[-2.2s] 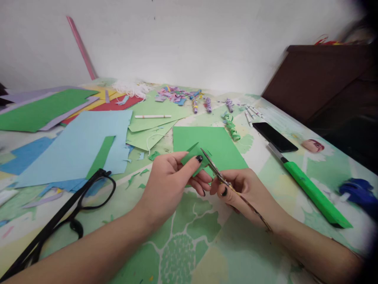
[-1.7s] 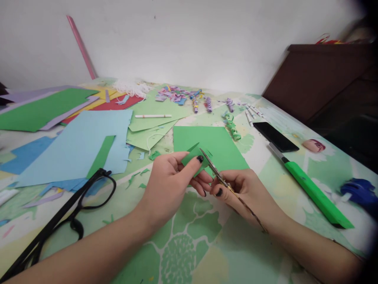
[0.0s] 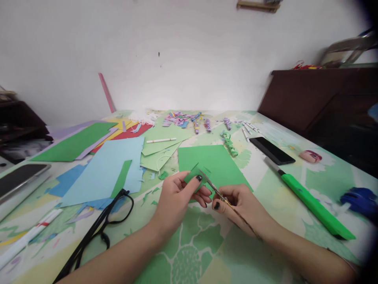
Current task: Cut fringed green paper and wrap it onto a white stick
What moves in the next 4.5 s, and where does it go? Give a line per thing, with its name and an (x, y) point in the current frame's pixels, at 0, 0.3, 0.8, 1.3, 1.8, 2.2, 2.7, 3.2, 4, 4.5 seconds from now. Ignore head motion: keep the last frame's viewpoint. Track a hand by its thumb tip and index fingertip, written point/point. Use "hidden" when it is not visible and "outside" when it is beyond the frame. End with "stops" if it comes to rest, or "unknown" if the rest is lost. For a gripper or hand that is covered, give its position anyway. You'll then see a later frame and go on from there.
fringed green paper strip: (197, 174) (193, 171) (202, 174) (213, 187) (212, 176) (209, 171) (198, 167) (195, 167) (197, 172) (199, 174)
gold-handled metal scissors: (221, 197) (224, 196) (245, 169) (249, 175) (259, 167) (260, 163) (248, 163) (238, 180) (228, 192) (229, 192)
left hand: (206, 178)/(205, 188) (202, 173)/(203, 185) (202, 179)/(203, 178) (201, 187)/(201, 183) (193, 181)/(195, 180) (187, 172)/(188, 172) (199, 170)/(199, 170) (202, 173)/(198, 170) (204, 176)/(202, 179) (204, 178)/(204, 183)
right hand: (205, 207)/(223, 214) (210, 214)/(215, 213) (233, 174)/(235, 181) (233, 197)/(237, 180) (242, 183)/(246, 170) (243, 172)/(248, 164) (237, 178)/(240, 170) (226, 194)/(225, 185) (223, 206)/(219, 202) (223, 201)/(222, 202)

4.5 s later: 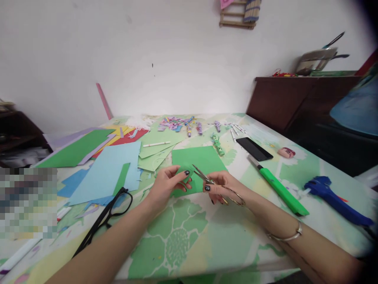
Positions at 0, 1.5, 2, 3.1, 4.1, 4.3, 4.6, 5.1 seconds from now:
fringed green paper strip: (186, 170) (186, 177) stops
gold-handled metal scissors: (210, 182) (206, 190) stops
left hand: (190, 173)/(190, 177) (192, 180)/(192, 185) (192, 180)/(191, 186) (193, 180)/(192, 185) (191, 176)/(190, 181) stops
right hand: (204, 189)/(205, 192) (196, 202)/(204, 202) (195, 200)/(203, 201) (194, 203)/(206, 204) (197, 197)/(204, 201) (195, 195)/(202, 201) (194, 198)/(202, 202) (193, 200)/(204, 203)

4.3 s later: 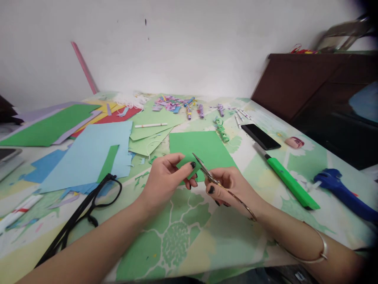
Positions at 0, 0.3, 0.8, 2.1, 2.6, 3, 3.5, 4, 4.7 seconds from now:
right hand: (203, 190)/(208, 194) (199, 192)/(208, 195) (198, 193)/(209, 196) (200, 194)/(208, 195) (197, 194)/(207, 196) (196, 195)/(207, 196) (196, 195)/(208, 196) (197, 191)/(210, 196) (202, 188)/(208, 195)

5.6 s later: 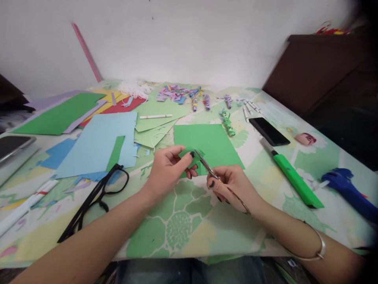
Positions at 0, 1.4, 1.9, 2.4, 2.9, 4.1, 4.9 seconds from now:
right hand: (201, 185)/(214, 192) (198, 185)/(216, 193) (206, 185)/(216, 191) (209, 185)/(217, 192) (203, 183)/(214, 190) (203, 186)/(214, 192) (205, 184)/(212, 191)

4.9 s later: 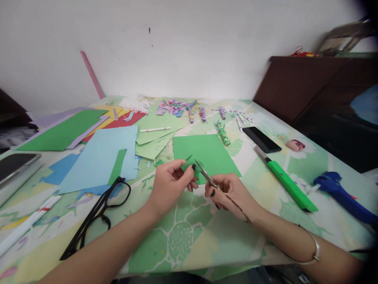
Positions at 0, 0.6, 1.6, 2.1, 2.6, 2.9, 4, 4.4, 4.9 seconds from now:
right hand: (203, 192)/(210, 199) (199, 195)/(211, 200) (199, 196)/(215, 201) (201, 193)/(210, 199) (198, 196)/(214, 200) (198, 198)/(212, 200) (198, 195)/(212, 199) (197, 198)/(211, 200) (199, 194)/(212, 198)

